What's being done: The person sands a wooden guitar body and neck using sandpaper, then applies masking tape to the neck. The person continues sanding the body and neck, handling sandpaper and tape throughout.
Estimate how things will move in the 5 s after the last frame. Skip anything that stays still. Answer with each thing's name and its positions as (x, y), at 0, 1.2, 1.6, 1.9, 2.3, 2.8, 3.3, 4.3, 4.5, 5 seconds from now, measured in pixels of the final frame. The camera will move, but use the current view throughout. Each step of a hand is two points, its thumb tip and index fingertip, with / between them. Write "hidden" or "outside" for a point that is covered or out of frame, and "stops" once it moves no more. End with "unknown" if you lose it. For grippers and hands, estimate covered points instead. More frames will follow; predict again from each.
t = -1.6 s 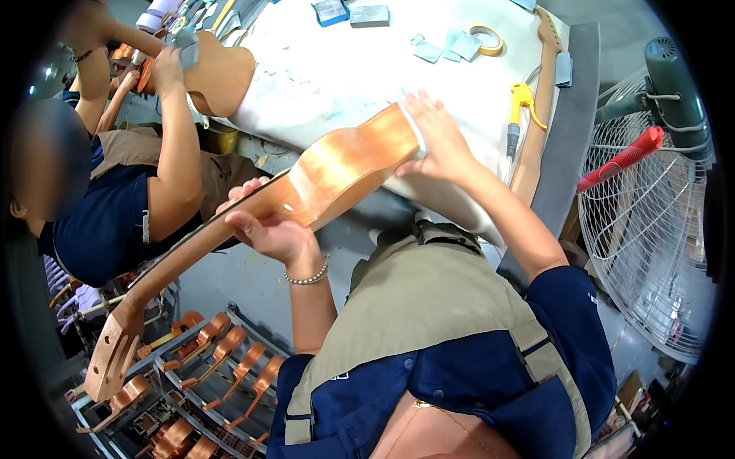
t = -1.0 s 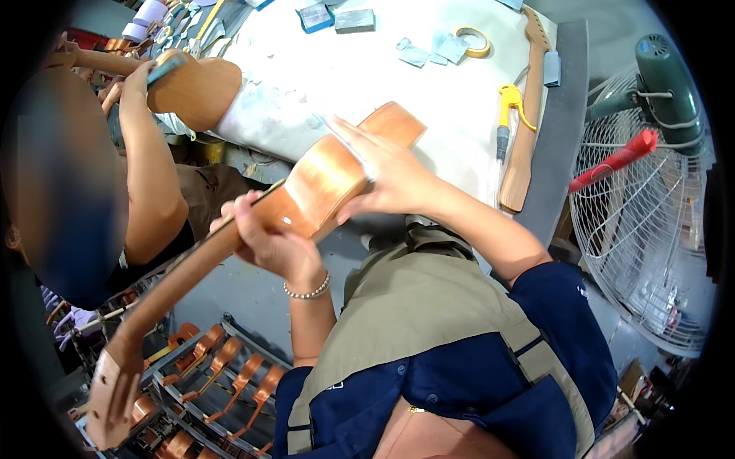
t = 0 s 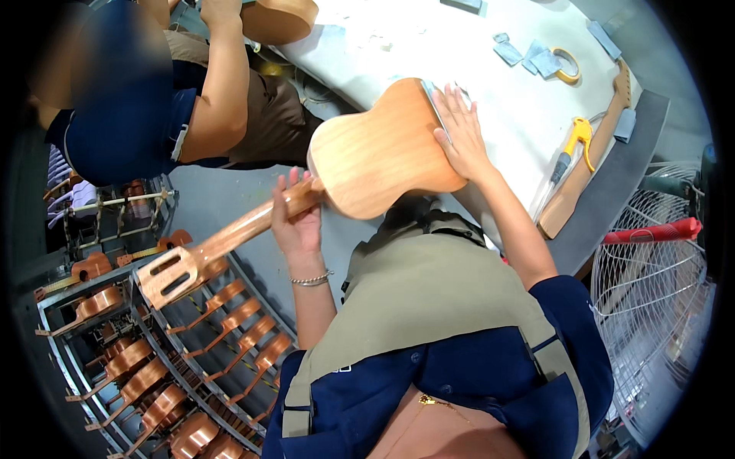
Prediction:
small wooden guitar: (379, 153) (396, 149) (394, 153) (410, 147) (398, 152) (398, 153) (393, 154) (393, 152) (382, 160) (381, 173)
light blue sandpaper strip: (436, 106) (446, 102) (431, 108) (329, 178) (412, 166) (440, 108) (430, 114) (346, 183) (442, 136) (551, 125)
left hand: (271, 191)/(279, 178) (295, 194)/(294, 186) (294, 191)/(292, 184) (289, 189)/(290, 185) (287, 189)/(289, 183) (294, 188)/(293, 180) (295, 191)/(297, 183) (290, 201)/(293, 193) (295, 205)/(296, 196) (311, 215)/(311, 202)
right hand: (435, 126)/(443, 94) (426, 110)/(425, 88) (423, 137)/(422, 108) (351, 215)/(338, 165) (424, 191)/(430, 150) (420, 136)/(425, 101) (431, 138)/(426, 105) (353, 227)/(340, 179) (435, 176)/(436, 137) (431, 156)/(434, 122)

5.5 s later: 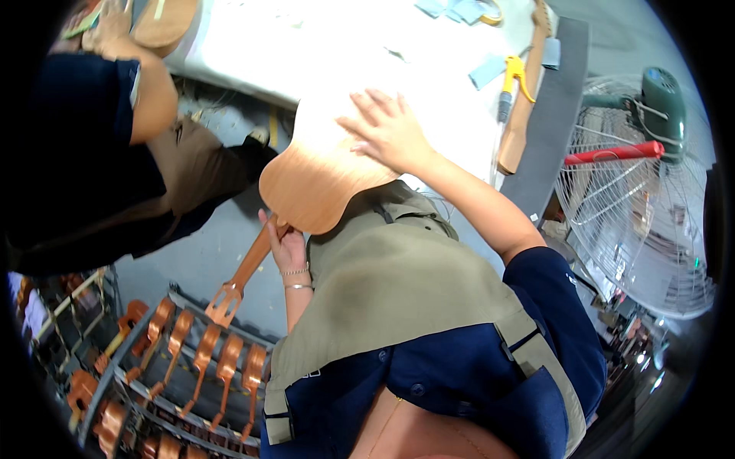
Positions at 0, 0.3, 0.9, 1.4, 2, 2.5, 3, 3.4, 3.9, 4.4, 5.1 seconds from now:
small wooden guitar: (324, 161) (344, 128) (398, 70) (428, 19) (428, 19) (413, 42) (414, 44) (410, 43) (409, 50) (406, 52) (406, 56)
folded blue-grey sandpaper piece: (467, 10) (467, 10) (463, 15) (424, 61) (452, 53) (424, 41) (415, 51) (415, 41) (415, 45) (414, 47) (422, 30)
left hand: (267, 225)/(260, 211) (276, 197)/(270, 181) (325, 145)/(352, 159) (389, 50)/(389, 52) (421, 74)/(425, 84) (398, 72)/(391, 52) stops
right hand: (355, 149)/(345, 119) (375, 91)/(372, 68) (466, 21)/(470, 30) (438, 56)/(432, 47) (450, 59)/(448, 48) (419, 58)/(420, 38) (407, 61)/(413, 45) (408, 56)/(413, 38) (409, 60)/(414, 40) (407, 58)/(414, 39) (416, 43)/(420, 30)

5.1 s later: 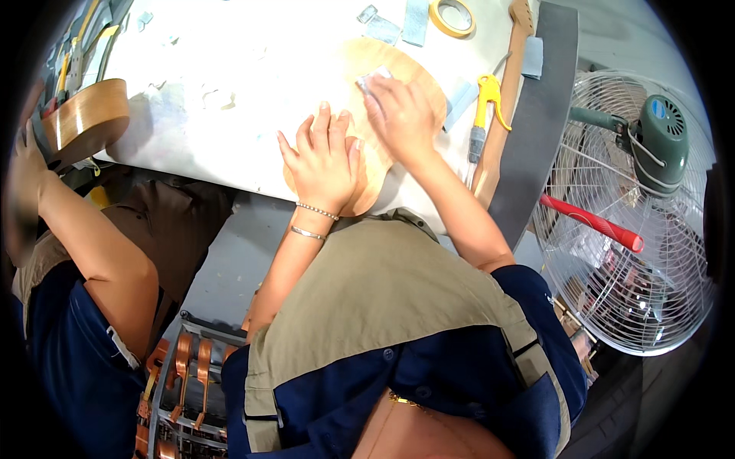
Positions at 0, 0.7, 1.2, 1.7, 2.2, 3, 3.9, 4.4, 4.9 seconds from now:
folded blue-grey sandpaper piece: (374, 83) (363, 107) (365, 108) (376, 158) (381, 191) (384, 213) (368, 207) (367, 177) (375, 167)
left hand: (356, 143)/(343, 114) (353, 143)/(341, 113) (345, 131)/(327, 92) (366, 176)/(344, 117) (364, 199)/(342, 132) (350, 219)/(355, 199) (349, 217)/(336, 216) (336, 182)/(319, 141) (354, 173)/(330, 134)
right hand: (369, 100)/(372, 83) (360, 118)/(360, 101) (370, 115)/(363, 85) (381, 189)/(391, 118) (391, 215)/(389, 161) (413, 202)/(414, 170) (393, 223)/(390, 156) (402, 189)/(383, 155) (395, 174)/(388, 142)

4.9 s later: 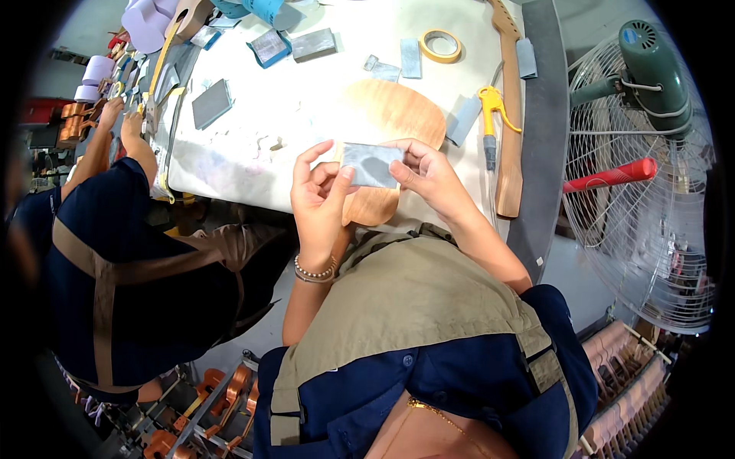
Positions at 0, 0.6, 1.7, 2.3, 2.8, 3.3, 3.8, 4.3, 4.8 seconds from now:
folded blue-grey sandpaper piece: (371, 165) (382, 219) (376, 131) (375, 128) (373, 115) (374, 123) (377, 129) (373, 109) (380, 112)
left hand: (351, 169)/(332, 144) (368, 226)/(368, 216) (391, 180)/(336, 142) (394, 174)/(337, 139) (391, 170)/(338, 135) stops
right hand: (386, 168)/(384, 149) (397, 243)/(392, 226) (381, 147)/(377, 122) (385, 144)/(377, 120) (381, 135)/(380, 110) (382, 139)/(379, 119) (384, 138)/(381, 115) (379, 127)/(378, 106) (385, 126)/(380, 106)

